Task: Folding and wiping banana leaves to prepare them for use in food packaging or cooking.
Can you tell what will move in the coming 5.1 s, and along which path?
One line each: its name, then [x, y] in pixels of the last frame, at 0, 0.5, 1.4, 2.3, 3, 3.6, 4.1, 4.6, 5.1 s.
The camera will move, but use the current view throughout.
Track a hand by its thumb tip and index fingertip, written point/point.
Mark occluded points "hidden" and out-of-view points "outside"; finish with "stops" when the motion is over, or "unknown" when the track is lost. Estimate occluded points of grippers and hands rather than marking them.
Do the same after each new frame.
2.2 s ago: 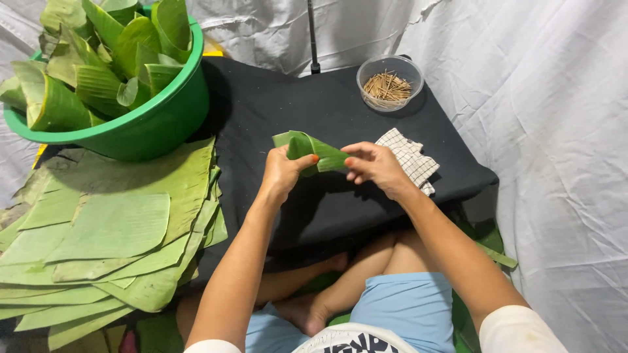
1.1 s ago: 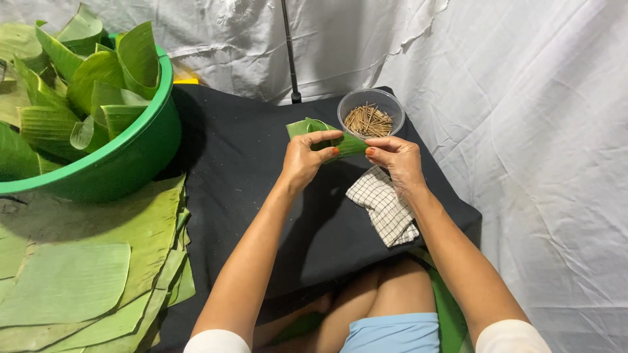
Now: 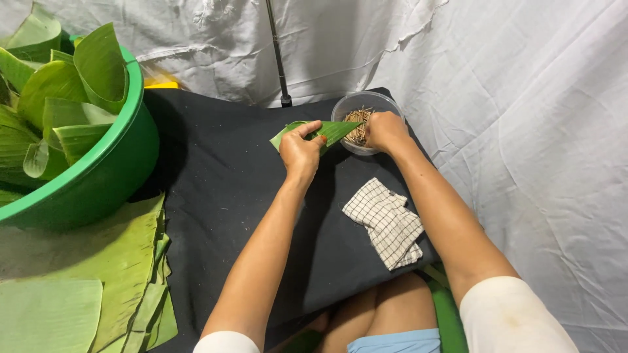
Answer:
banana leaf cone: [322, 133] [323, 135] [322, 141] [328, 147] [329, 146] [328, 147] [328, 138] [324, 144] [300, 180]
left hand: [324, 139]/[319, 122] [323, 142]/[319, 125] [326, 144]/[324, 131] [323, 145]/[320, 136] [325, 146]/[327, 132] [306, 149]/[296, 131] [306, 159]/[307, 145] [300, 164]/[297, 158] [277, 186]/[271, 174]
right hand: [369, 139]/[367, 139] [368, 143]/[367, 143] [346, 146]/[344, 144] [344, 157]/[340, 150] [351, 143]/[350, 130] [373, 133]/[370, 121] [381, 131]/[379, 122] [377, 151]/[376, 137] [356, 192]/[357, 178]

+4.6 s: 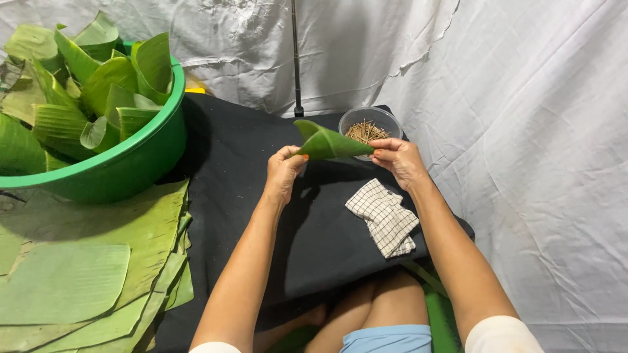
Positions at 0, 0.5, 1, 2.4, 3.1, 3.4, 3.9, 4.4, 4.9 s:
banana leaf cone: [329, 144] [307, 173] [282, 193] [281, 182] [275, 204] [277, 192] [276, 193] [261, 199] [234, 186]
left hand: [307, 159]/[304, 155] [288, 174]/[283, 165] [264, 184]/[255, 167] [306, 216]/[244, 155] [278, 212]/[263, 181] [284, 217]/[265, 179] [282, 229]/[261, 182] [258, 243]/[235, 185] [201, 213]/[230, 198]
right hand: [374, 152]/[373, 140] [355, 188]/[356, 175] [325, 208]/[324, 184] [271, 224]/[280, 211] [318, 190]/[301, 166] [306, 183]/[294, 160] [310, 175]/[302, 157] [289, 157]/[278, 144] [290, 154]/[267, 154]

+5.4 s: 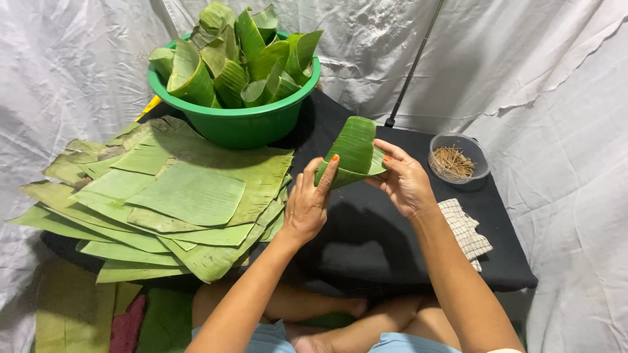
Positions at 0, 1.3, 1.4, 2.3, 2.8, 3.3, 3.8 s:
banana leaf cone: [352, 156] [280, 127] [276, 114] [247, 64] [230, 87] [225, 84] [225, 84]
left hand: [326, 188]/[339, 158] [248, 155]/[246, 140] [247, 143]/[244, 128] [243, 100]/[230, 65] [220, 111]/[220, 99] [175, 159]/[162, 136] [185, 190]/[163, 170]
right hand: [386, 159]/[377, 142] [318, 129]/[308, 114] [315, 117]/[305, 103] [276, 60]/[267, 43] [240, 93]/[235, 78] [225, 148]/[210, 130] [242, 192]/[238, 159]

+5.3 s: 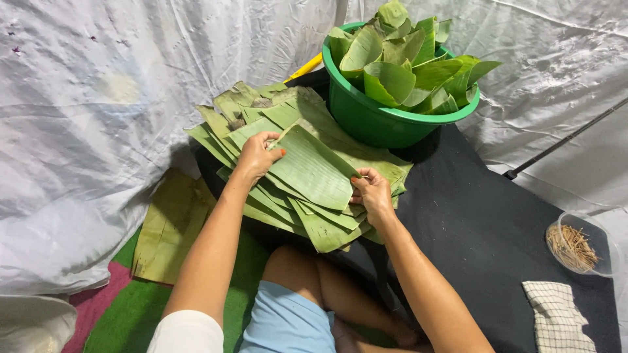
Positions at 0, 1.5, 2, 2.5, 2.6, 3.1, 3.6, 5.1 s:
small rectangular banana leaf piece: [312, 169] [412, 205] [488, 242] [519, 269] [516, 271] [525, 274] [511, 266] [502, 260]
white checkered cloth: [557, 317] [557, 317] [557, 317] [557, 317] [557, 317] [549, 325] [463, 247] [498, 245]
left hand: [287, 154]/[278, 136] [360, 179]/[373, 171] [425, 229]/[438, 205] [449, 263]/[459, 228] [448, 264]/[455, 230] [436, 258]/[446, 243] [433, 256]/[438, 259] [423, 255]/[426, 259]
right hand: [354, 179]/[355, 175] [437, 207]/[446, 196] [505, 251]/[507, 239] [528, 289]/[539, 263] [533, 289]/[538, 265] [545, 316]/[559, 295] [457, 242]/[476, 220] [499, 243]/[497, 230]

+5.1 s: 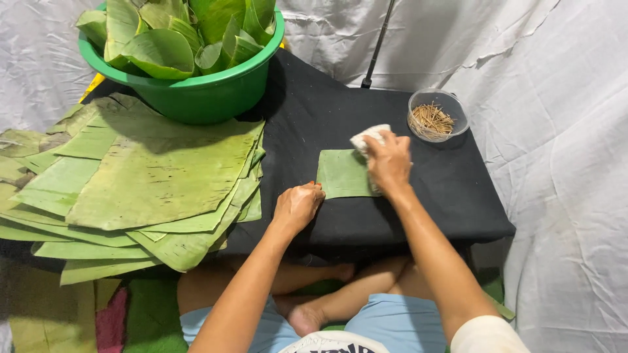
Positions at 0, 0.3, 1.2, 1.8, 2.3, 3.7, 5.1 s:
white checkered cloth: [374, 152] [328, 172] [338, 168] [337, 164] [375, 164] [354, 157] [338, 172]
right hand: [372, 150]/[365, 141] [327, 170]/[318, 161] [335, 166]/[327, 157] [333, 165]/[325, 155] [369, 162]/[364, 152] [350, 153]/[344, 146] [333, 172]/[327, 161]

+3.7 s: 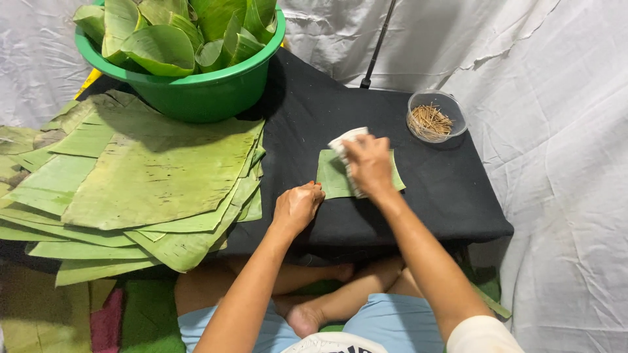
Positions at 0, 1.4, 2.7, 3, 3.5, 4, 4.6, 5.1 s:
white checkered cloth: [353, 157] [337, 172] [356, 167] [392, 160] [350, 169] [357, 173] [358, 172] [376, 159]
left hand: [318, 198]/[322, 199] [317, 198]/[322, 199] [319, 197]/[324, 198] [321, 198]/[325, 199] [320, 200]/[326, 198] [323, 199]/[327, 197] [361, 188]/[354, 159] [383, 185]/[386, 153]
right hand: [350, 153]/[344, 146] [333, 172]/[326, 161] [353, 164]/[346, 155] [389, 157]/[385, 150] [344, 166]/[341, 156] [407, 162]/[402, 146] [397, 159]/[396, 154] [398, 159]/[395, 156]

